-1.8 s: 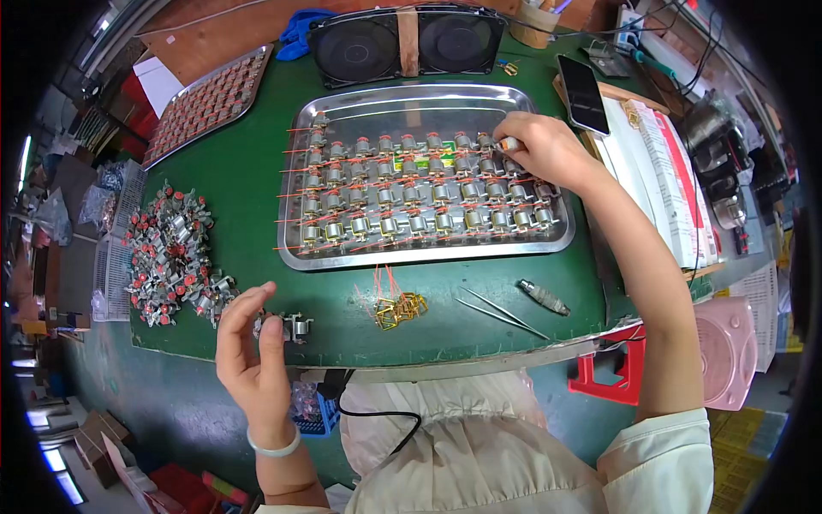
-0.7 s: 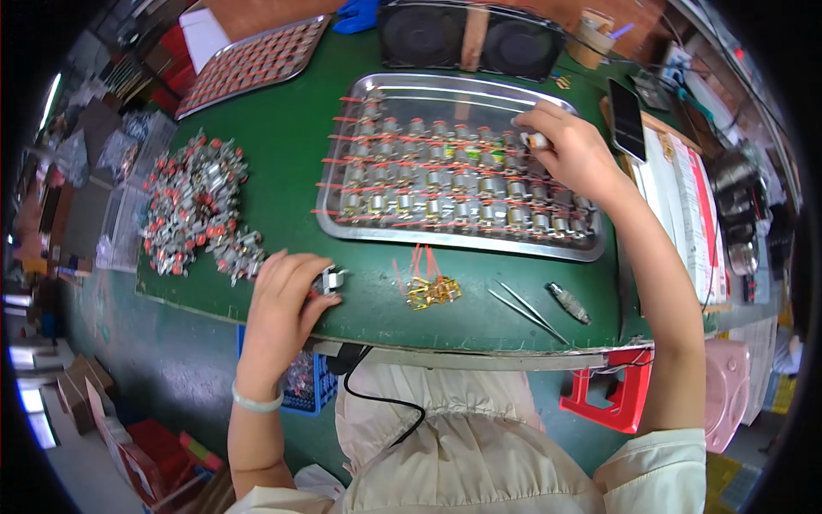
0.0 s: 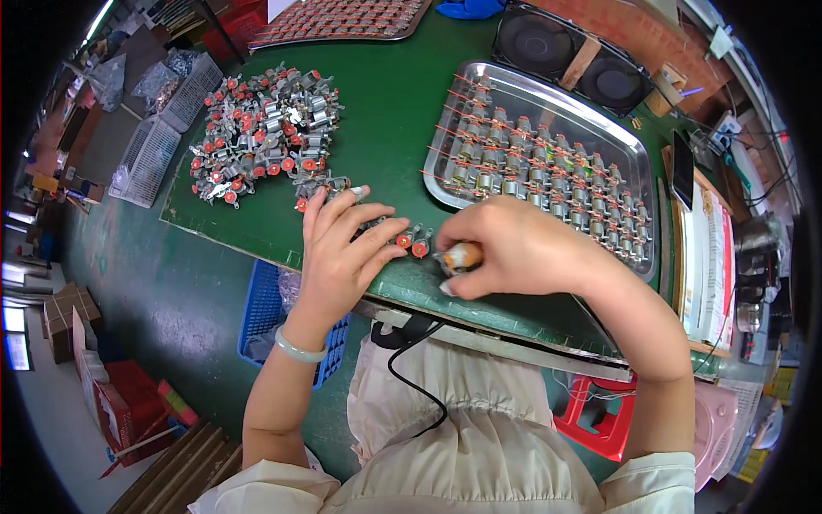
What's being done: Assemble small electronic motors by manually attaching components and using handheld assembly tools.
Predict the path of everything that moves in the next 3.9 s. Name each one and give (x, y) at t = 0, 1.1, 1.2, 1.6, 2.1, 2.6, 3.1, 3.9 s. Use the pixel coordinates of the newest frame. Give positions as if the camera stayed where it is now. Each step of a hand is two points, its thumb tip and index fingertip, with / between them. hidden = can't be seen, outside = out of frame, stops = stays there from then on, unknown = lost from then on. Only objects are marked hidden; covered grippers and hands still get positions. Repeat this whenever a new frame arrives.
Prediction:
orange-handled screwdriver: (462, 257) (535, 260) (559, 261) (557, 306) (594, 285) (592, 263) (594, 261) (625, 292)
small silver motor with red cap: (443, 260) (486, 250) (468, 233) (444, 227) (529, 274) (538, 265) (540, 265) (521, 238)
brass frame with red pointer: hidden hidden hidden (535, 278) (558, 268) (542, 255) (543, 255) (515, 230)
left hand: (397, 251)/(399, 225) (466, 254)/(473, 228) (464, 245)/(459, 211) (418, 224)/(427, 202) (524, 279)/(524, 259) (531, 258)/(529, 244) (533, 254)/(530, 243) (513, 237)/(510, 206)
right hand: (462, 286)/(460, 251) (507, 274)/(513, 247) (532, 268)/(530, 232) (550, 306)/(546, 258) (570, 287)/(581, 222) (560, 276)/(557, 222) (565, 271)/(561, 218) (634, 262)/(615, 256)

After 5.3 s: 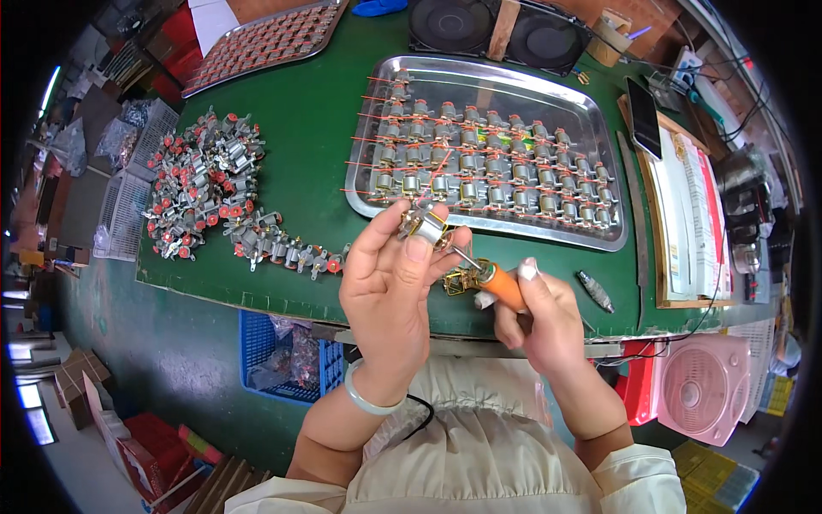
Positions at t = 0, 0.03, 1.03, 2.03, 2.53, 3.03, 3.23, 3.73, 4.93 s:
orange-handled screwdriver: (501, 285) (502, 285) (585, 276) (557, 260) (559, 257) (551, 266) (553, 262) (555, 267) (591, 278)
small silver motor with red cap: (426, 226) (428, 226) (503, 300) (502, 304) (503, 305) (502, 305) (505, 304) (501, 303) (521, 287)
brass frame with red pointer: (416, 222) (418, 222) (504, 299) (500, 303) (502, 304) (501, 305) (503, 304) (499, 303) (512, 285)
left hand: (413, 242)/(398, 199) (415, 241)/(400, 198) (495, 308)/(498, 271) (497, 316)/(504, 287) (497, 318)/(502, 291) (497, 318)/(501, 292) (498, 319)/(503, 293) (495, 316)/(499, 293) (499, 269)/(517, 254)
right hand: (508, 295)/(495, 293) (508, 291)/(495, 292) (578, 292)/(598, 235) (576, 261)/(575, 201) (552, 268)/(568, 202) (563, 258)/(564, 206) (566, 261)/(563, 207) (566, 276)/(564, 228) (551, 268)/(536, 258)

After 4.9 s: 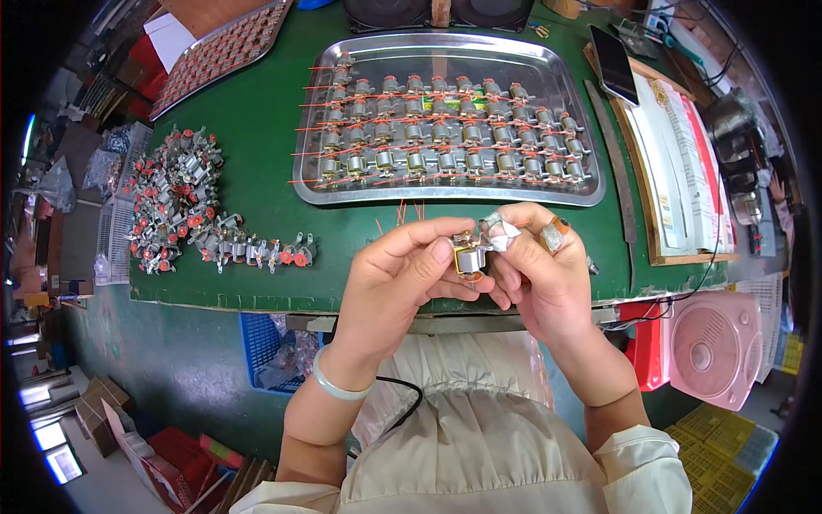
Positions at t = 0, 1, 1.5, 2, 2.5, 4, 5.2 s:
orange-handled screwdriver: (552, 236) (538, 227) (528, 221) (527, 222) (543, 212) (544, 261) (572, 284)
small silver motor with red cap: (470, 256) (484, 268) (480, 269) (481, 269) (483, 271) (482, 224) (476, 208)
brass frame with red pointer: (461, 254) (481, 267) (479, 268) (478, 268) (480, 270) (472, 219) (471, 218)
left hand: (440, 240)/(464, 220) (479, 282)/(484, 254) (475, 282)/(480, 253) (475, 282)/(480, 253) (478, 283)/(480, 256) (456, 230)/(451, 218) (458, 223)/(454, 212)
right hand: (500, 230)/(485, 222) (543, 242)/(551, 167) (546, 230)/(540, 155) (552, 228)/(536, 149) (518, 223)/(543, 199) (494, 256)/(489, 240) (537, 264)/(536, 232)

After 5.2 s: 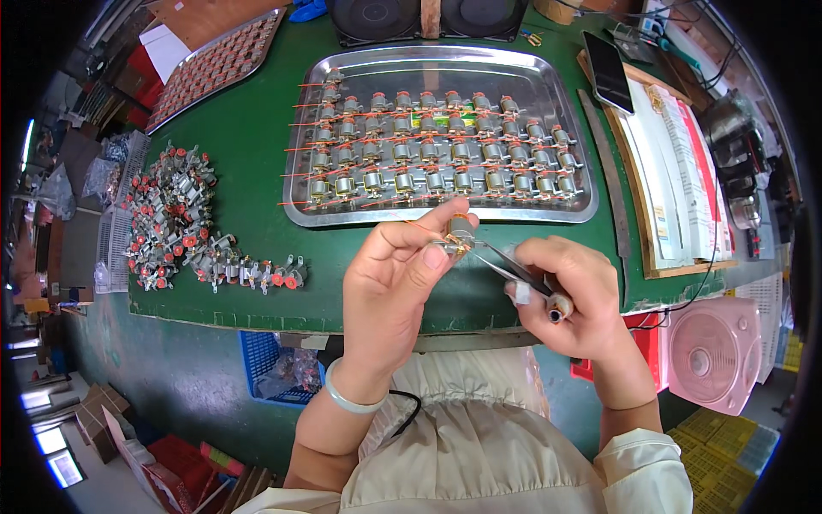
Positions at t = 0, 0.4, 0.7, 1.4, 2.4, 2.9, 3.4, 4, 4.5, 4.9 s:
orange-handled screwdriver: (559, 306) (563, 289) (568, 274) (544, 250) (574, 108) (314, 284) (322, 274) (354, 271) (357, 302) (373, 273)
small silver motor with red cap: (459, 235) (465, 240) (464, 233) (479, 229) (537, 111) (528, 111) stops
small silver motor with red cap: (294, 274) (294, 274) (294, 274) (294, 274) (294, 274) (293, 277) (292, 281) (267, 294) (291, 288) (313, 272)
brass frame with red pointer: (455, 244) (459, 250) (457, 249) (478, 237) hidden hidden hidden hidden hidden hidden
left hand: (442, 249)/(439, 237) (462, 270)/(445, 243) (460, 268)/(437, 235) (474, 274)/(448, 218) (289, 288)/(278, 252) (290, 279)/(290, 256) (293, 279)/(294, 260) (298, 300)/(285, 260) (327, 291)/(314, 257) (327, 271)/(315, 250)
right hand: (524, 285)/(522, 255) (522, 287)/(511, 263) (518, 295)/(504, 279) (527, 243)/(522, 216) (569, 116)/(558, 99) (323, 292)/(324, 264) (321, 286)/(335, 269) (312, 289)/(325, 278) (349, 287)/(314, 267) (363, 274)/(355, 259)

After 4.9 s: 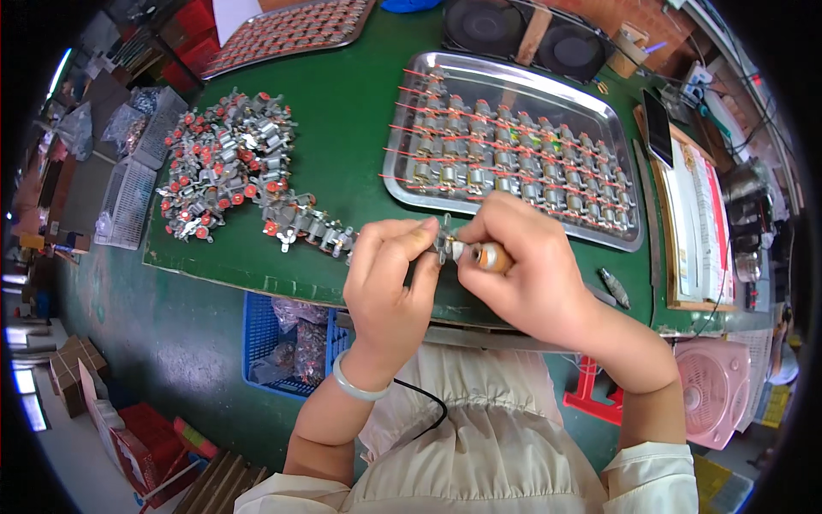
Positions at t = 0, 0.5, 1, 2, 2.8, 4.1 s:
orange-handled screwdriver: (489, 257) (559, 280) (568, 265) (566, 237) (583, 266) (529, 269)
small silver motor with red cap: (444, 243) (430, 237) (486, 254) (520, 245) (497, 234) (465, 207)
brass frame with red pointer: hidden (512, 263) (528, 256) (509, 233) (486, 228) (449, 206)
left hand: (428, 250)/(433, 225) (414, 237)/(409, 219) (466, 258)/(464, 240) (498, 239)/(495, 229) (482, 248)/(470, 215) (450, 223)/(431, 181)
right hand: (475, 257)/(477, 240) (541, 278)/(537, 232) (546, 271)/(537, 212) (529, 243)/(524, 206) (594, 232)/(579, 230) (539, 277)/(549, 253)

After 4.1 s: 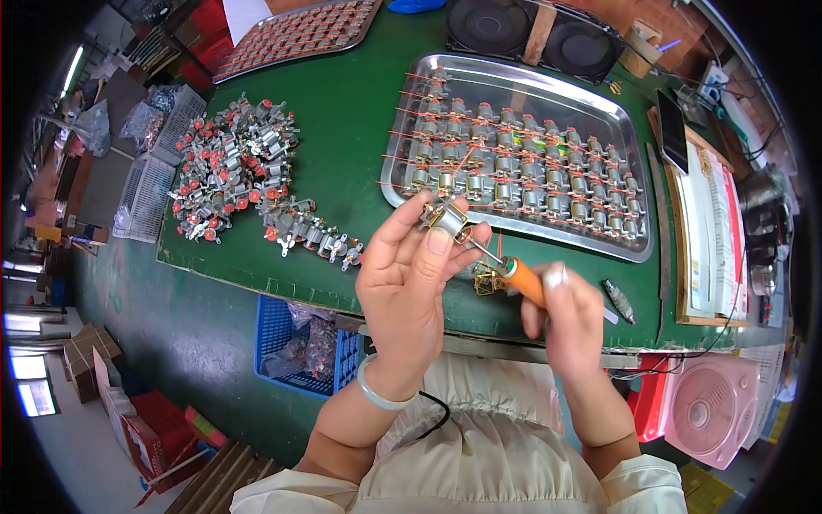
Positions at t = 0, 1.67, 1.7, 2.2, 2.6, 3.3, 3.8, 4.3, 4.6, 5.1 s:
orange-handled screwdriver: (524, 280) (587, 274) (585, 275) (570, 268) (566, 270) (565, 257) (562, 255) (562, 248) (558, 249) (564, 253)
small silver motor with red cap: (446, 218) (516, 306) (516, 308) (512, 306) (515, 307) (514, 304) stops
brass frame with red pointer: (439, 215) (514, 306) (513, 307) (511, 305) (513, 305) (513, 302) stops
left hand: (437, 233)/(422, 189) (507, 321)/(516, 291) (507, 321)/(516, 291) (501, 319)/(510, 291) (507, 317)/(517, 292) (505, 317)/(515, 291) (508, 314)/(516, 286) (507, 313)/(512, 285) (509, 314)/(514, 286) (515, 314)/(520, 286)
right hand: (535, 289)/(546, 264) (581, 291)/(611, 207) (579, 292)/(609, 208) (576, 278)/(580, 206) (584, 280)/(575, 200) (588, 271)/(565, 193) (584, 262)/(564, 187) (576, 260)/(563, 189) (568, 235)/(570, 182) (574, 226)/(578, 182)

